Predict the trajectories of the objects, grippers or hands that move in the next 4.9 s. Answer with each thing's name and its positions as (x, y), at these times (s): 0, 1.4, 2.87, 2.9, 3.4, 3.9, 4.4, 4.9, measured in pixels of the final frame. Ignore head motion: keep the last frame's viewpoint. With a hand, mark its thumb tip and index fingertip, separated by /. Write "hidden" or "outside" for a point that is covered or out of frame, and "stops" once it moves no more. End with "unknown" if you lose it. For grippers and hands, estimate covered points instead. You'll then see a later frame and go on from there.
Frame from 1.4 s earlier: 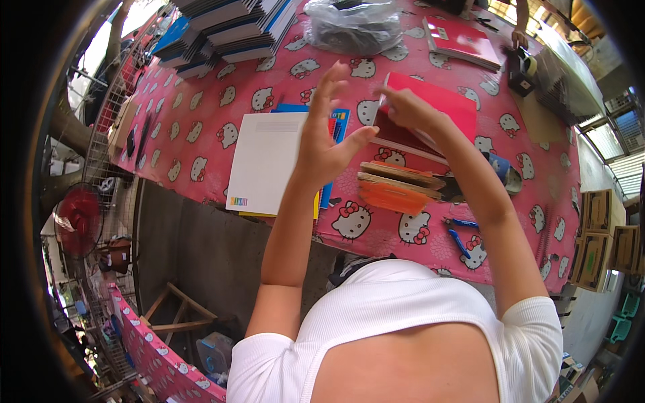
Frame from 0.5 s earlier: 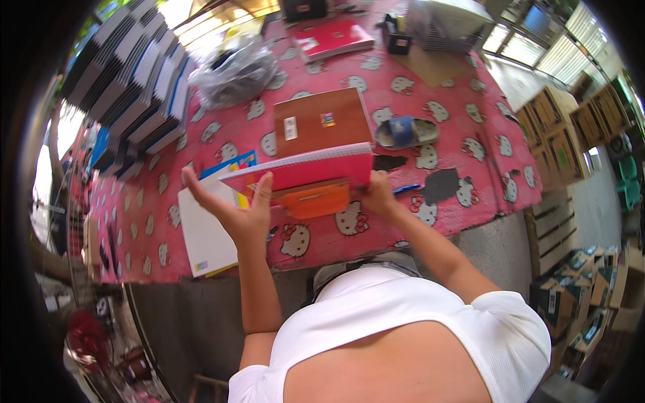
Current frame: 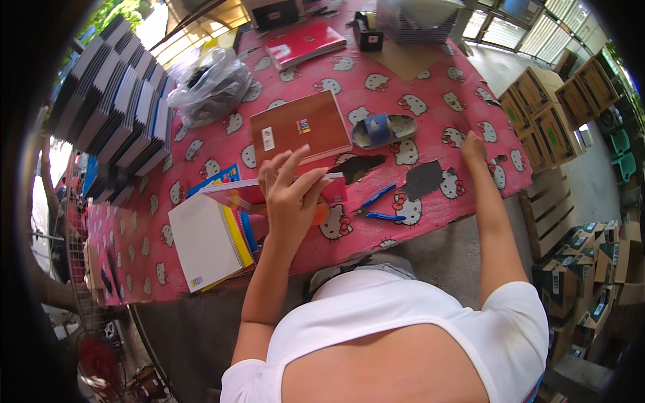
pink spiral notebook: (277, 191) (274, 191) (274, 195) (273, 195) (281, 191) (301, 184) (308, 177) (295, 180)
blue slide sandal: (383, 130) (383, 130) (371, 112) (387, 111) (375, 115) (314, 134) (276, 147) (244, 138)
black spiral coil: (466, 123) (354, 168) (354, 185) (354, 185) (345, 174) (314, 173) (311, 161) (290, 172)
left hand: (327, 183)/(323, 167) (324, 181)/(313, 173) (315, 193)/(298, 184) (316, 192)/(299, 184) (307, 188)/(288, 179) (276, 188)/(257, 181) (260, 181)/(229, 173) (228, 190)/(207, 179)
right hand: (460, 139)/(469, 137) (344, 180)/(343, 166) (379, 137)/(385, 115) (375, 135)/(381, 114) (358, 159)/(341, 136) (316, 159)/(300, 139) (298, 152)/(277, 136) (262, 160)/(239, 142)

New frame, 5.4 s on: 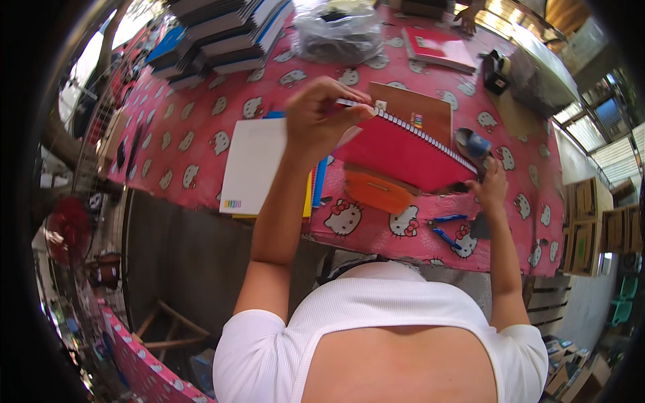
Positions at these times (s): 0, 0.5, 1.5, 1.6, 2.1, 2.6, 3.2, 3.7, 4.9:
pink spiral notebook: (401, 151) (364, 157) (261, 168) stops
brown spiral notebook: (415, 113) (415, 113) (415, 113) (415, 113) (405, 116) (407, 114) (411, 114) (408, 115) (422, 163)
orange wooden notebook holder: (379, 189) (379, 189) (379, 189) (382, 169) (400, 196) (406, 194) (406, 189) (402, 196) (402, 196)
black spiral coil: (423, 136) (410, 169) (297, 169) stops
left hand: (361, 115)/(350, 100) (401, 210)/(394, 202) (207, 196)/(204, 203) (222, 183)/(205, 187) (377, 189)/(384, 166) (395, 194)/(398, 173) (397, 185)/(394, 159) (358, 142)/(354, 134) (367, 154)/(345, 118)
right hand: (469, 182)/(484, 159) (432, 240)/(441, 220) (426, 172)/(427, 157) (407, 141)/(403, 128) (373, 138)/(365, 128) (369, 139)/(358, 135) (369, 136)/(358, 131) (371, 141)/(360, 133) (433, 196)/(439, 182)

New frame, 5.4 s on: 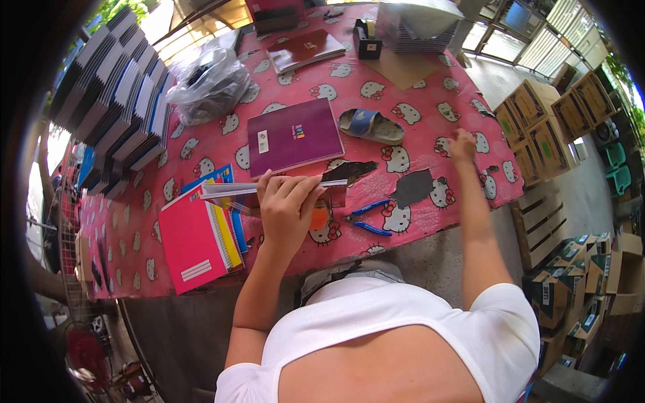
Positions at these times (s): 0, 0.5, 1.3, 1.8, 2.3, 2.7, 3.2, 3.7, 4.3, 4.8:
brown spiral notebook: (277, 193) (269, 198) (273, 221) (269, 221) (270, 203) (269, 203) (271, 210) (273, 203) (284, 199) (292, 198)
blue slide sandal: (371, 126) (371, 126) (371, 126) (371, 126) (371, 126) (371, 126) (365, 122) (356, 147) (330, 150) (298, 150)
black spiral coil: (456, 129) (437, 147) (372, 207) (364, 209) (357, 185) (362, 184) (365, 201) (352, 183) (326, 180) (330, 174)
left hand: (323, 191)/(319, 172) (325, 187)/(320, 177) (326, 232)/(328, 220) (330, 221)/(325, 210) (325, 195)/(316, 184) (324, 195)/(318, 184) (327, 208)/(320, 193) (320, 194)/(307, 190) (292, 189)/(276, 181) (273, 191)/(251, 184)
right hand: (447, 142)/(449, 136) (428, 147)/(420, 137) (364, 213)/(354, 208) (360, 213)/(350, 205) (356, 185)/(345, 171) (353, 190)/(349, 177) (377, 140)/(380, 125) (367, 159)/(357, 137) (345, 158)/(327, 138) (322, 162)/(304, 141)

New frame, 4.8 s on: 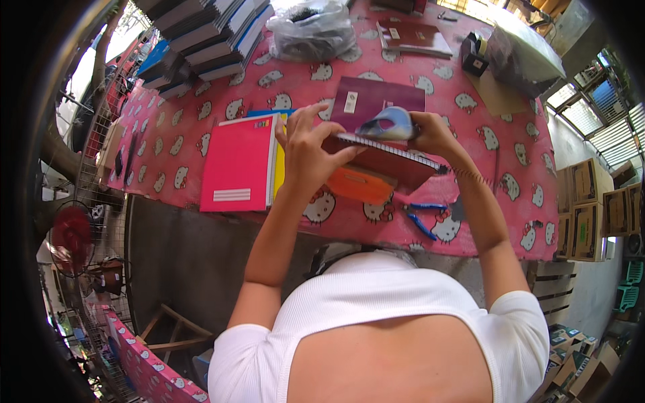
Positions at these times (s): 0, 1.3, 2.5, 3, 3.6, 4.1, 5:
brown spiral notebook: (381, 164) (363, 159) (333, 159) (218, 133) (240, 169) (242, 163) (242, 163)
blue slide sandal: (387, 124) (331, 113) (466, 137) stops
blue-handled cutting pliers: (420, 216) (420, 216) (400, 219) (419, 207) (424, 213) stops
black spiral coil: (418, 159) (367, 151) (382, 165) (199, 93) (274, 172) (283, 148) (283, 148)
left hand: (357, 150)/(338, 134) (300, 142)/(290, 125) (364, 199)/(366, 194) (127, 158)/(124, 162) (281, 126)/(276, 117) (319, 119)/(321, 122) (327, 129)/(332, 129)
right hand: (407, 146)/(398, 118) (366, 121)/(357, 106) (392, 226)/(393, 213) (423, 206)/(427, 192) (339, 137)/(329, 131) (340, 139)/(335, 133) (343, 132)/(330, 124)

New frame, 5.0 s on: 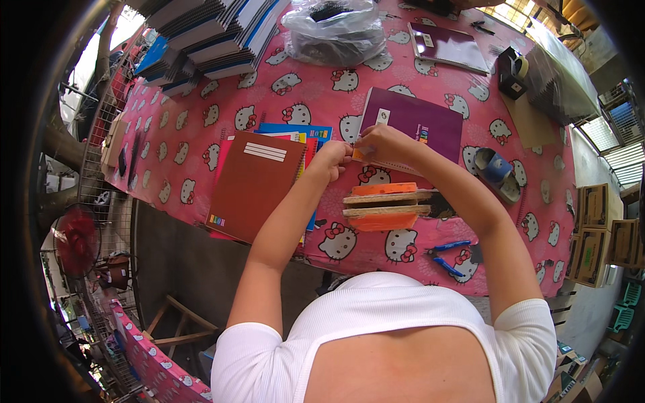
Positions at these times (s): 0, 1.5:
orange notebook: (359, 154) (424, 167)
left hand: (350, 148)/(355, 147) (296, 172)/(335, 164)
right hand: (369, 156)/(354, 146) (476, 164)/(485, 147)

